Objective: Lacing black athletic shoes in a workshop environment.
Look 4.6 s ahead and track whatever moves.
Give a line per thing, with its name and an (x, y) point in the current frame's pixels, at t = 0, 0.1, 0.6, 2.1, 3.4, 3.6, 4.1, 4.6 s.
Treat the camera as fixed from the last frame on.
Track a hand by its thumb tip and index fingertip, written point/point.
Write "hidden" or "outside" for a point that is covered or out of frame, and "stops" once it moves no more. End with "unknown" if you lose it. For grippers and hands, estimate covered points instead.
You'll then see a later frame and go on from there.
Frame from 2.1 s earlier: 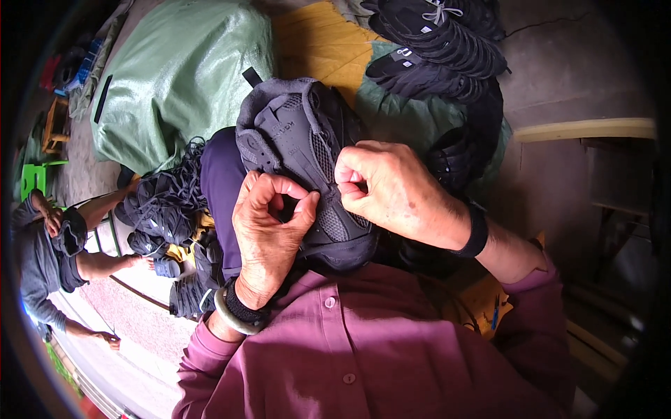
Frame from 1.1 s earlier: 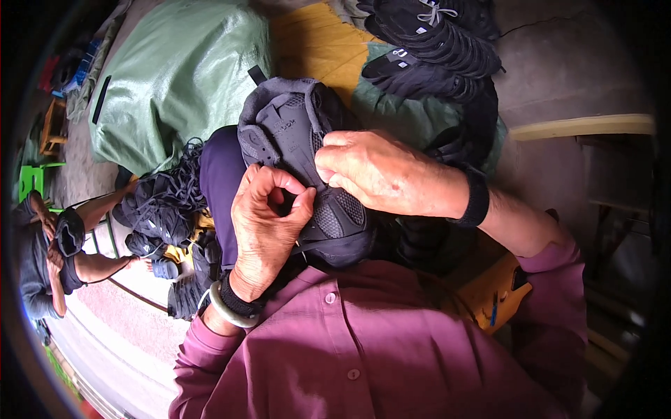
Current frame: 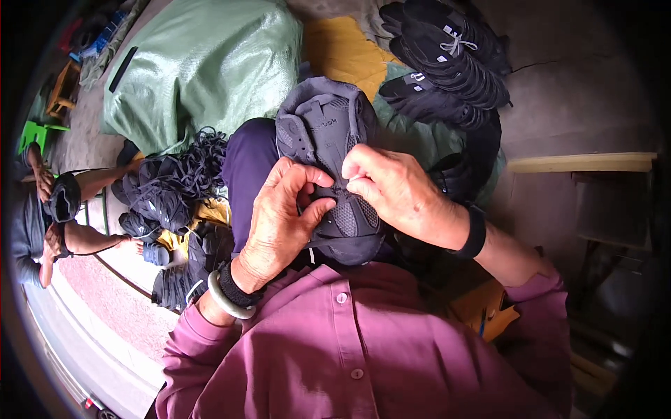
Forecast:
dark gray mesh athletic shoe: (331, 170) (332, 167) (341, 171) (345, 177) (345, 177) (345, 177) (345, 177) (348, 182)
dark gray flat shoelace: (339, 191) (338, 187) (336, 187) (347, 234) (289, 216) (321, 186) (356, 148) (382, 165)
left hand: (329, 205)/(326, 182) (330, 202)/(327, 182) (245, 207)/(243, 199) (67, 259)/(62, 254) (270, 181)/(266, 154) (303, 192)/(303, 173) (301, 195)/(303, 178) (298, 186)/(320, 169)
right hand: (354, 179)/(353, 174) (356, 182)/(352, 177) (400, 176)/(397, 176) unknown

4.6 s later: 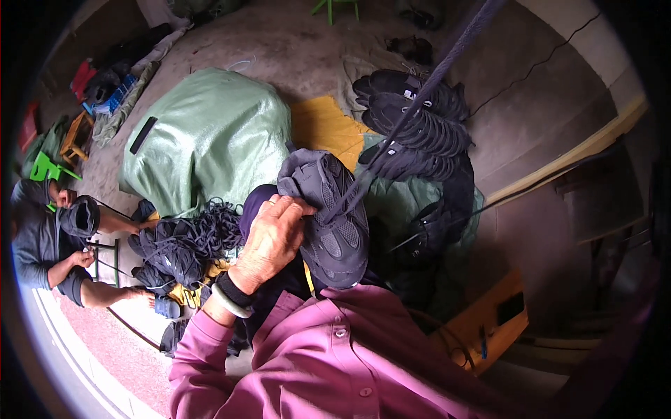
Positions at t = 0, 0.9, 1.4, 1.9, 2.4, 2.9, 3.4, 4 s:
dark gray mesh athletic shoe: (327, 217) (330, 216) (333, 217) (333, 217) (333, 217) (339, 202) (339, 205) (339, 210)
dark gray flat shoelace: (347, 201) (351, 201) (348, 188) (324, 228) (319, 230) (332, 223) (335, 222) (338, 225)
left hand: (295, 228)/(309, 213) (327, 234)/(324, 225) (336, 226)/(331, 220) (154, 257)/(160, 259) (223, 257)/(223, 251) (315, 204)/(318, 203) (330, 210)/(330, 213) (336, 221)/(334, 227)
right hand: (597, 159)/(590, 155) (614, 239)/(611, 237) (631, 205)/(628, 202) unknown

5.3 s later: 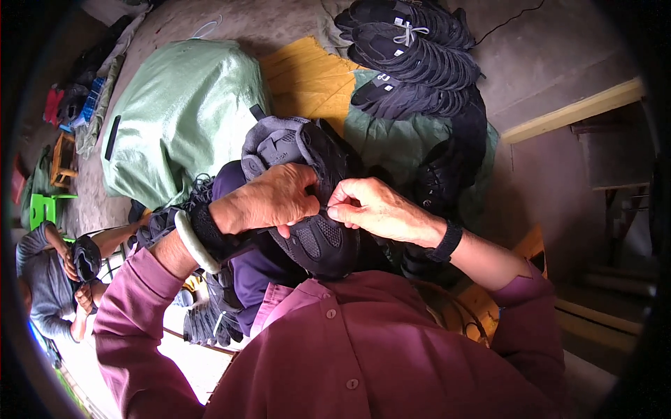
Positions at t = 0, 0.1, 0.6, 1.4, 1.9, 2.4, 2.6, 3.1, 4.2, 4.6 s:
dark gray mesh athletic shoe: (312, 196) (313, 195) (315, 195) (315, 195) (301, 200) (297, 205) (297, 205) (302, 203) (302, 198) (293, 197)
dark gray flat shoelace: (323, 208) (323, 210) (324, 204) (325, 200) (324, 203) (320, 205) (320, 205) (322, 206) (301, 202) (304, 206)
left hand: (315, 210)/(314, 208) (313, 210)/(315, 206) (312, 198)/(310, 195) (310, 200)/(308, 195) (315, 196)/(314, 187) (308, 198)/(315, 188) (308, 199)/(314, 191) (313, 201)/(303, 192) (82, 163)/(80, 163) (213, 203)/(210, 194)
right hand: (329, 211)/(336, 212) (330, 215)/(335, 216) (327, 210)/(334, 210) (324, 209)/(334, 197) (332, 202)/(287, 149) (340, 209)/(338, 190) (336, 206)/(337, 193) (333, 206)/(334, 195) (343, 194)/(335, 185) (346, 205)/(352, 200)

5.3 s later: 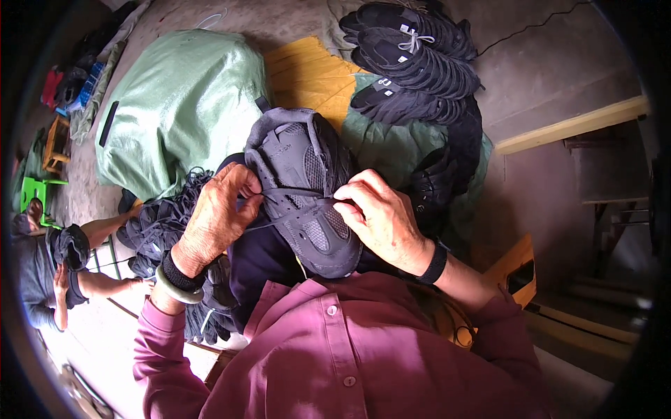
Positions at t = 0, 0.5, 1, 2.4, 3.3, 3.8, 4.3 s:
dark gray mesh athletic shoe: (305, 191) (305, 190) (306, 190) (300, 188) (300, 192) (293, 197) (293, 197)
dark gray flat shoelace: (309, 202) (307, 203) (311, 202) (291, 204) (295, 215) (238, 240) (221, 256)
left hand: (255, 201)/(251, 188) (251, 203)/(254, 191) (265, 203)/(259, 205) (78, 193)/(85, 187) (250, 243)/(250, 245) (185, 263)/(181, 266) (165, 267)/(157, 261)
right hand: (341, 208)/(346, 200) (347, 204)/(344, 195) (368, 171)/(363, 161) (331, 212)/(321, 197) (327, 202)/(319, 193) (233, 216)/(236, 210) (176, 274)/(178, 269)

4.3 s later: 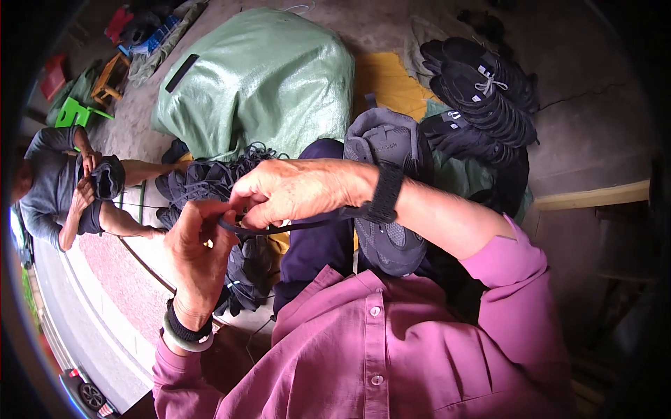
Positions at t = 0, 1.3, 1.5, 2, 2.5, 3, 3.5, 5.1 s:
dark gray flat shoelace: (299, 225) (382, 200) (377, 197) (375, 204) (377, 208) (379, 212) (378, 206) (371, 215)
left hand: (231, 220)/(225, 211) (389, 207)/(385, 193) (365, 207)/(365, 211) (363, 212)/(362, 214) (374, 220)/(371, 224) (379, 220)/(371, 231) (379, 215)/(374, 227) (366, 230)/(368, 206)
right hand: (249, 228)/(246, 225) (394, 200)/(398, 194) (401, 204)/(401, 198) (399, 211)/(405, 207) (398, 214)/(398, 206) (393, 216)/(393, 211) (392, 214)/(386, 208) (389, 214)/(386, 204)

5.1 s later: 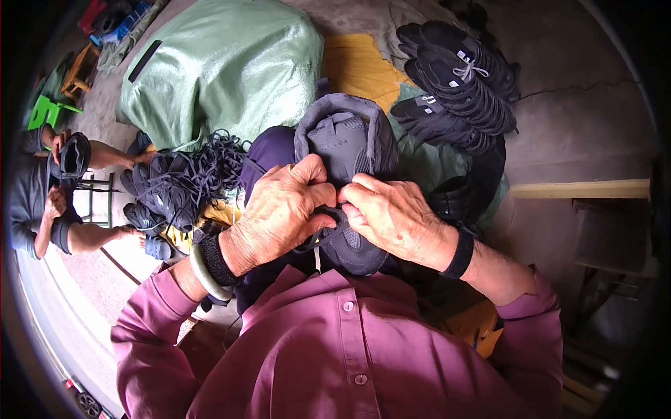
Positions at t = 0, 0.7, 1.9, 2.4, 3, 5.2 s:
dark gray flat shoelace: (333, 213) (332, 215) (333, 222) (334, 222) (358, 179) hidden
left hand: (328, 229)/(330, 204) (330, 223)/(325, 208) (326, 224)/(328, 211) (330, 224)/(332, 211) (315, 212)/(324, 193) (340, 240)/(320, 210)
right hand: (353, 212)/(350, 200) (348, 206)/(346, 191) (344, 204)/(347, 198) (350, 199)/(347, 192) (439, 51)/(430, 65) unknown

